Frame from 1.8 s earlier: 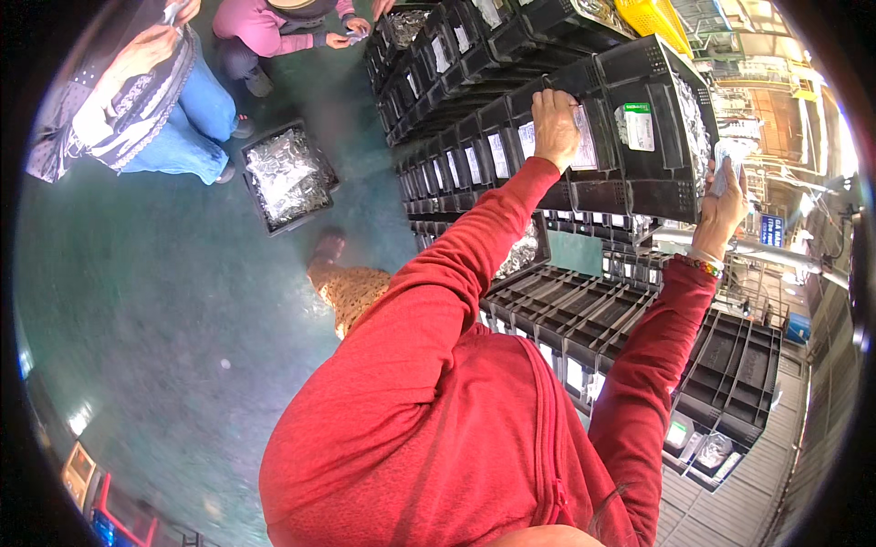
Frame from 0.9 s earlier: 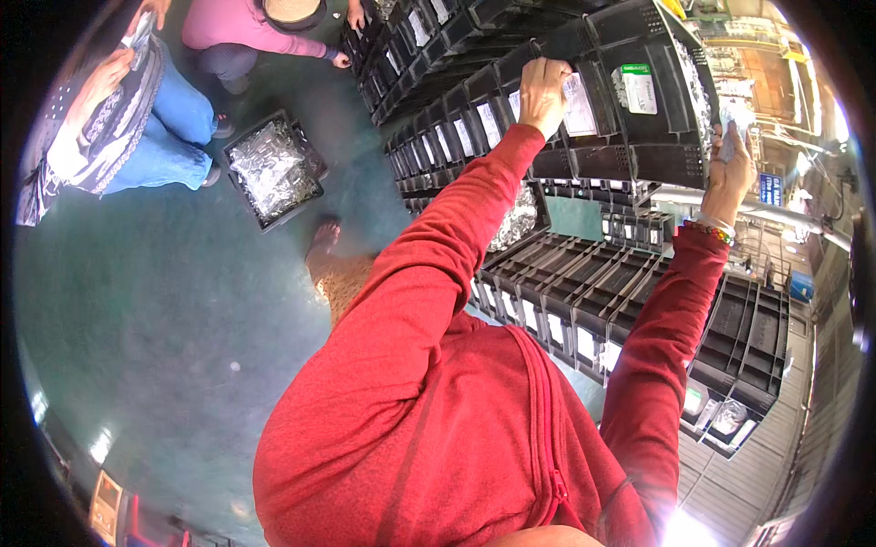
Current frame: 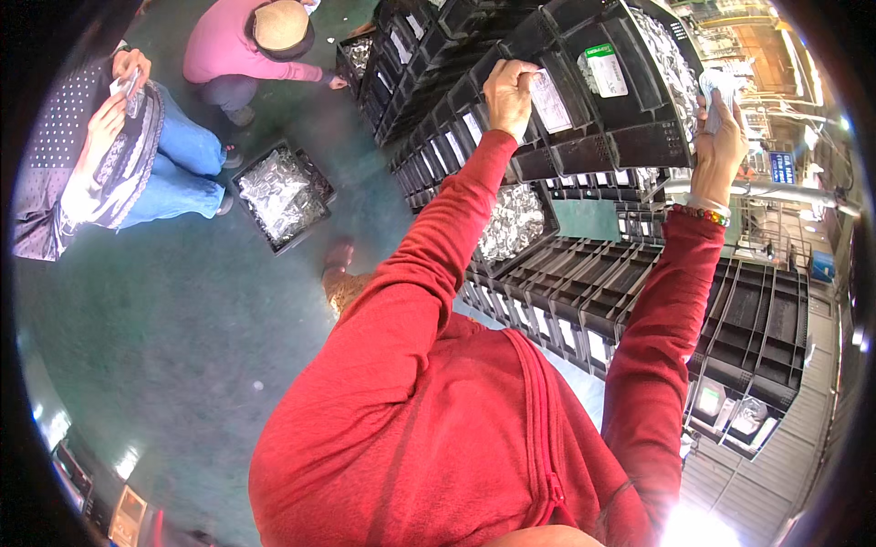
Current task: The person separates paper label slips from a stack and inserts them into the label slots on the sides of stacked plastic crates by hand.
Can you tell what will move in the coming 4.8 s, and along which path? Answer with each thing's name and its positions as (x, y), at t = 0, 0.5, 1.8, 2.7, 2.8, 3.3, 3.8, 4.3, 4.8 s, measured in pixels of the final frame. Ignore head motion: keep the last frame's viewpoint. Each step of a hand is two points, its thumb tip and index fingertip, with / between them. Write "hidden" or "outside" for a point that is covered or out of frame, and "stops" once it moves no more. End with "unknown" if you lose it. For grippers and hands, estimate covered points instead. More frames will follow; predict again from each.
stack of paper label slips: (717, 93) (720, 94) (713, 93) (560, 201) (541, 208) (508, 205) (732, 124) (725, 112) (729, 111)
white paper label slip: (550, 103) (548, 106) (547, 131) (555, 184) (541, 194) hidden hidden hidden hidden
left hand: (530, 77)/(532, 69) (505, 81)/(481, 68) (530, 151)/(537, 150) (550, 172)/(553, 150) (524, 184)/(531, 165) (501, 174)/(513, 158) (505, 127)/(489, 107) (508, 128)/(489, 106) (508, 120)/(499, 115)
right hand: (714, 92)/(723, 89) (715, 96)/(724, 94) (711, 87)/(719, 83) (605, 179)/(567, 158) (584, 185)/(546, 172) (518, 200)/(514, 180) (726, 137)/(737, 126) (720, 113)/(730, 105) (723, 114)/(730, 108)

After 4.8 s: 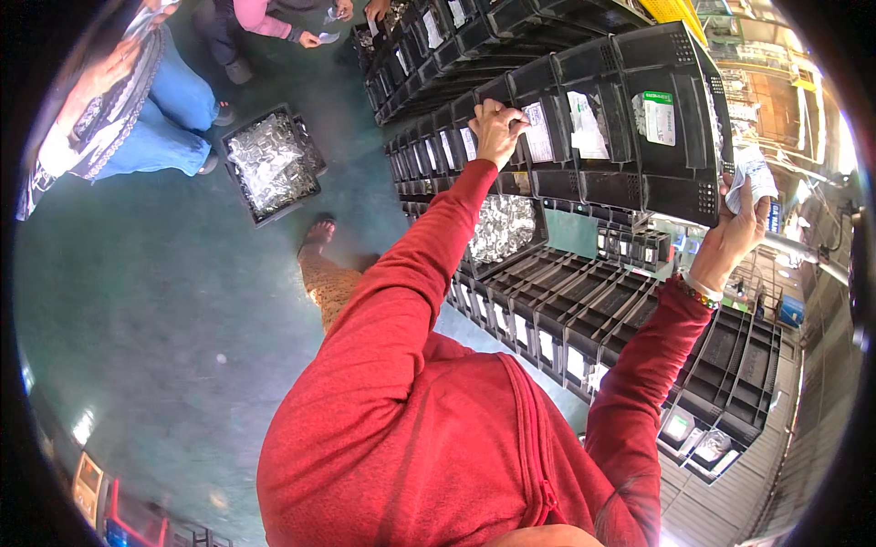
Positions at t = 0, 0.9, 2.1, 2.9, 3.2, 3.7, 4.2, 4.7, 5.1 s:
stack of paper label slips: (751, 178) (754, 178) (755, 176) (756, 177) (754, 176) (754, 177) (750, 174) (557, 209) (506, 172)
white paper label slip: (538, 133) (538, 133) (534, 132) (535, 140) (532, 133) (523, 115) (507, 87) (489, 133) (511, 172)
left hand: (529, 129)/(522, 122) (522, 121)/(513, 117) (524, 142)/(526, 137) (521, 130)/(522, 125) (517, 116)/(521, 111) (502, 105)/(510, 98) (490, 67)/(487, 64) (469, 149)/(460, 138) (493, 211)/(507, 194)
right hand: (746, 179)/(753, 174) (746, 182)/(752, 177) (749, 178)/(756, 171) (751, 181)/(756, 172) (751, 183)/(756, 175) (750, 182)/(753, 176) (746, 178)/(753, 170) (582, 209)/(602, 190) (512, 182)/(512, 166)

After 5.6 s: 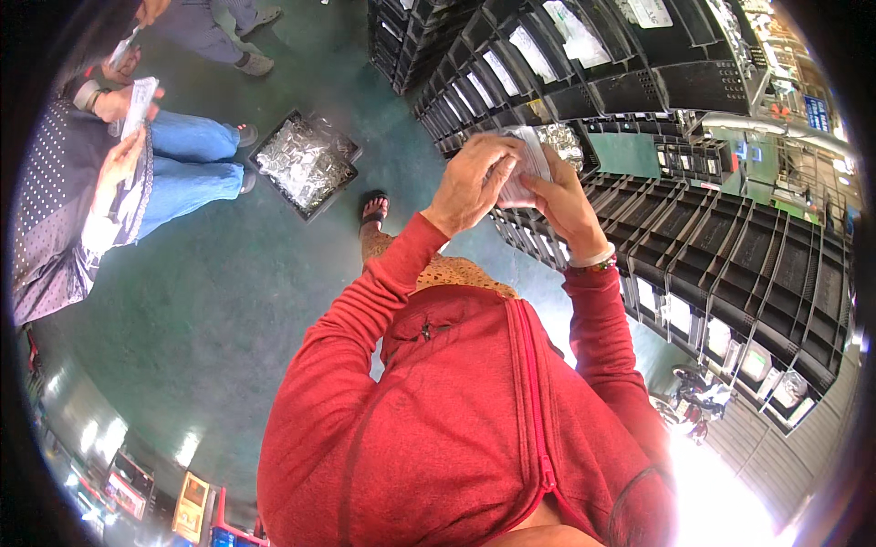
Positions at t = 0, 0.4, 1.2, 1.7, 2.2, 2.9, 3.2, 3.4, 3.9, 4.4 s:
stack of paper label slips: (524, 167) (787, 186) hidden hidden hidden (538, 140) (501, 171) (497, 183) (504, 203) (507, 232)
white paper label slip: (501, 72) (501, 72) (501, 72) (491, 74) (495, 89) (520, 195) (485, 187) hidden hidden hidden
left hand: (515, 166)/(513, 160) (487, 77)/(480, 66) (495, 57)/(489, 53) (498, 65)/(483, 57) (502, 90)/(504, 89) (500, 169)/(496, 156) (481, 153)/(473, 143) (486, 167)/(484, 156) (475, 87)/(463, 73) (473, 78)/(465, 77)
right hand: (526, 175)/(517, 148) (783, 185)/(776, 147) (777, 43)/(762, 18) (775, 42)/(761, 20) (772, 42)/(759, 20) (543, 154)/(542, 115) (507, 178)/(493, 151) (502, 173)/(488, 162) (502, 203)/(496, 184) (503, 232)/(501, 215)

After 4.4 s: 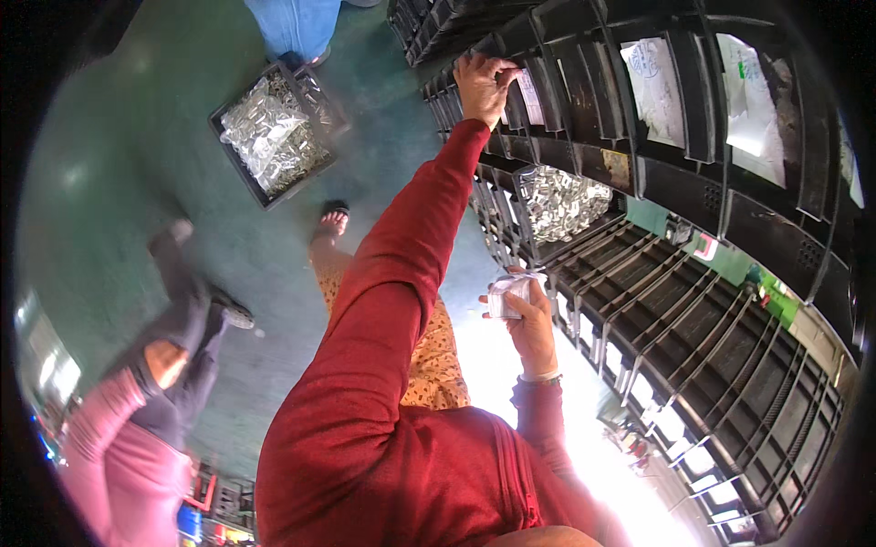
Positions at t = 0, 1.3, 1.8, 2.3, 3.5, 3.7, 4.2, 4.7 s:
stack of paper label slips: (511, 294) (489, 174) (480, 184) (550, 175) (571, 166) (565, 161) (556, 164) (552, 161)
white paper label slip: (530, 97) (484, 178) hidden hidden hidden hidden hidden hidden
left hand: (518, 72)/(508, 67) (491, 167)/(495, 161) (486, 168)/(493, 151) (493, 79)/(486, 64) (516, 66)/(517, 59) (496, 62)/(492, 57) (492, 51)/(490, 42) (488, 50)/(484, 44)
right hand: (507, 294)/(508, 268) (493, 180)/(512, 165) (480, 186)/(492, 173) (548, 172)/(572, 176) (573, 174)/(586, 173) (562, 166)/(575, 166) (551, 170)/(573, 170) (547, 171)/(566, 170)

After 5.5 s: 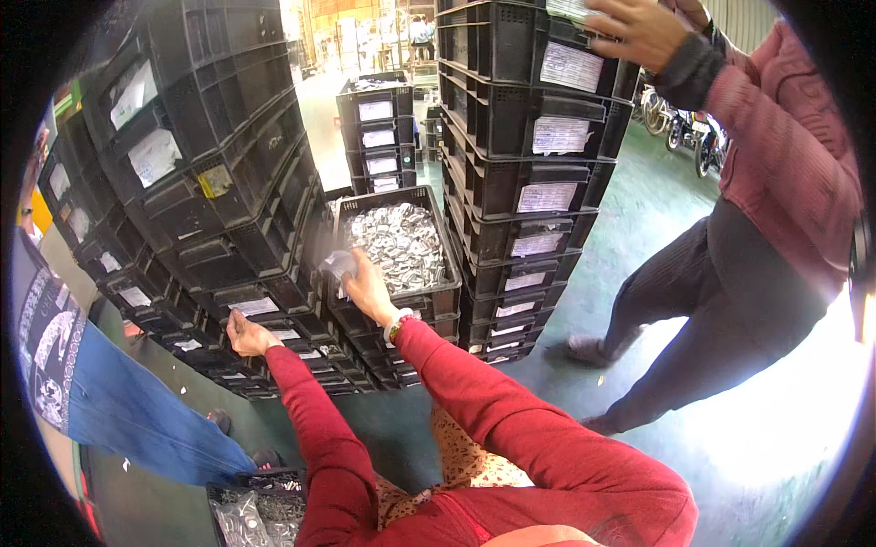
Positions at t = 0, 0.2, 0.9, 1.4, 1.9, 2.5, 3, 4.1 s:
stack of paper label slips: (339, 265) (333, 264) (329, 265) (324, 264) (323, 272) (354, 269) (347, 262) (349, 264)
left hand: (234, 310)/(234, 312) (230, 312)/(229, 315) (226, 309)/(227, 311) (229, 309)/(220, 309) (230, 315)/(224, 313) (244, 311)/(238, 310) (243, 307)/(240, 308) (277, 298)/(261, 301)

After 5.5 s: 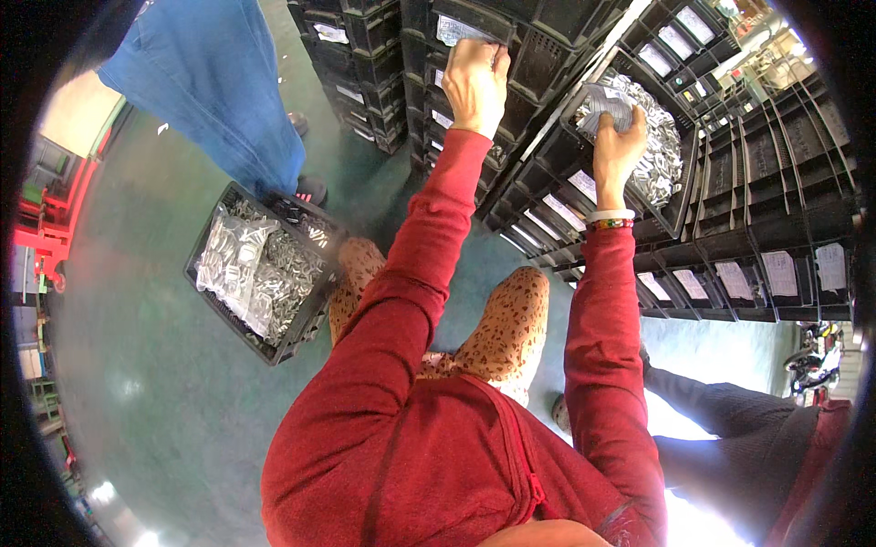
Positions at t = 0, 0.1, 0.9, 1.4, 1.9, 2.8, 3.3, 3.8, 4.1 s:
left hand: (503, 54)/(497, 52) (502, 55)/(495, 53) (499, 54)/(481, 49) (495, 62)/(487, 53) (483, 55)/(478, 44) (474, 48)/(467, 43) (446, 46)/(431, 39) (460, 38)/(447, 38) (462, 40)/(456, 42)

